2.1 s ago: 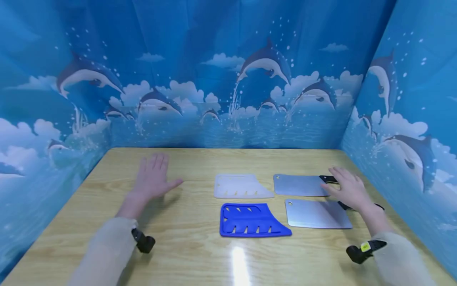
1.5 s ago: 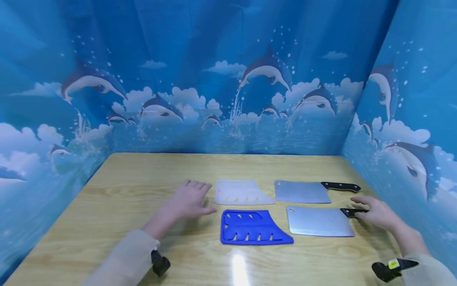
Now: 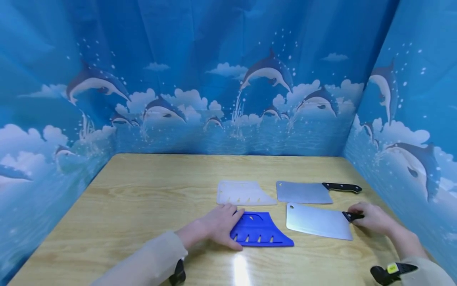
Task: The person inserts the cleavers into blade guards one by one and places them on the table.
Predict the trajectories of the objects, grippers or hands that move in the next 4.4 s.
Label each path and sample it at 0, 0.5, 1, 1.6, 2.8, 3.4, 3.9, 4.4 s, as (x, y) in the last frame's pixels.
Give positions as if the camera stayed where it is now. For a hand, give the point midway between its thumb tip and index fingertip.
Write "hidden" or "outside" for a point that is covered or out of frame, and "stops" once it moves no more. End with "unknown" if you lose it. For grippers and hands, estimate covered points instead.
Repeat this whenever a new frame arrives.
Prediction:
blue plastic blade guard: (253, 230) (247, 228) (236, 221) (231, 217) (227, 218) (227, 219) (227, 219) (225, 214)
black-handled steel cleaver: (331, 222) (330, 226) (321, 223) (305, 208) (294, 205) stops
left hand: (243, 229) (234, 224) (218, 220) (213, 217) (210, 217) (210, 217) (210, 216) (208, 213)
right hand: (351, 217) (350, 224) (342, 221) (324, 207) (316, 203) (317, 205) (315, 206) (312, 205)

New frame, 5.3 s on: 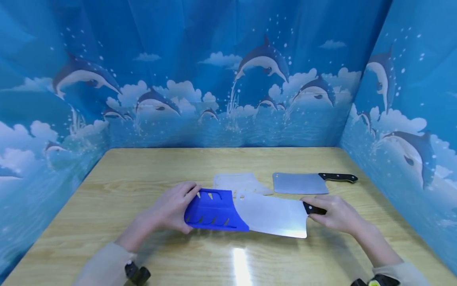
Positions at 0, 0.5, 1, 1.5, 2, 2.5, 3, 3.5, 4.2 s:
blue plastic blade guard: (214, 211) (216, 217) (217, 217) (219, 224) (219, 225) (223, 227) (224, 226) (227, 225) (227, 224)
black-handled steel cleaver: (286, 216) (284, 222) (285, 224) (288, 229) (288, 230) (281, 228) stops
left hand: (196, 208) (197, 211) (202, 211) (204, 216) (204, 218) (207, 221) (209, 221) (212, 221) (213, 221)
right hand: (305, 208) (302, 212) (301, 212) (304, 217) (304, 218) (298, 218) stops

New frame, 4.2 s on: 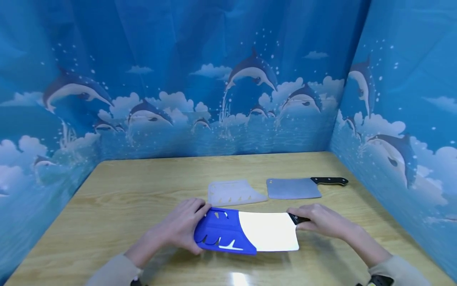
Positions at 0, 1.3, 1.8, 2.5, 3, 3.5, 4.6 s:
blue plastic blade guard: (222, 231) (245, 229) (250, 226) (260, 231) (258, 230) (254, 231) (254, 231)
black-handled steel cleaver: (274, 230) (262, 226) (266, 223) (275, 228) (273, 227) stops
left hand: (208, 228) (230, 228) (237, 225) (249, 231) (248, 229) (225, 192) (228, 194)
right hand: (291, 220) (271, 219) (279, 214) (288, 220) (286, 217) (312, 186) (319, 186)

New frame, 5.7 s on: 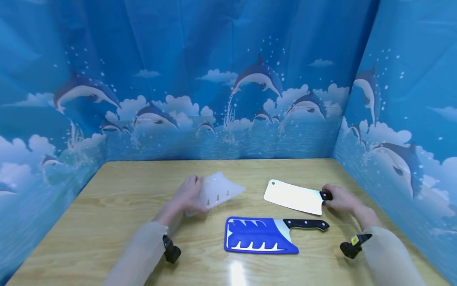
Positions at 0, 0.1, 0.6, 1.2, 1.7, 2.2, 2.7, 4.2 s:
translucent white blade guard: (215, 192) (216, 192) (219, 202) (221, 208) (222, 211) (222, 208) (223, 206) (213, 220)
black-handled steel cleaver: (306, 199) (305, 200) (301, 197) (290, 196) (282, 196) (283, 197) (281, 195) (275, 223)
left hand: (204, 195) (204, 195) (206, 205) (207, 209) (208, 210) (208, 208) (209, 207) (200, 216)
right hand: (322, 198) (322, 198) (320, 196) (308, 195) (300, 194) (302, 195) (300, 194) (292, 212)

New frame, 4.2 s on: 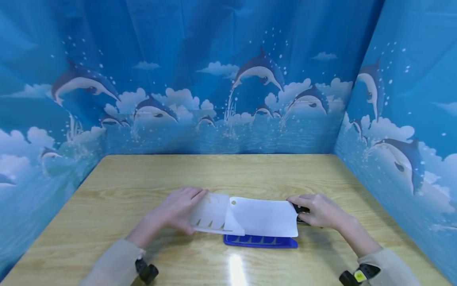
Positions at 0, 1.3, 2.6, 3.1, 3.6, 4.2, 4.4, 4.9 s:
translucent white blade guard: (213, 214) (212, 230) (228, 236) (239, 233) (240, 231) (251, 221) (252, 212) (256, 196)
black-handled steel cleaver: (276, 218) (278, 235) (261, 233) (254, 228) (257, 228) (267, 217) (268, 209) (271, 193)
left hand: (200, 211) (201, 226) (217, 233) (229, 231) (224, 229) (230, 215) (231, 208) (239, 194)
right hand: (293, 207) (294, 225) (276, 226) (262, 222) (266, 220) (278, 210) (288, 204) (307, 188)

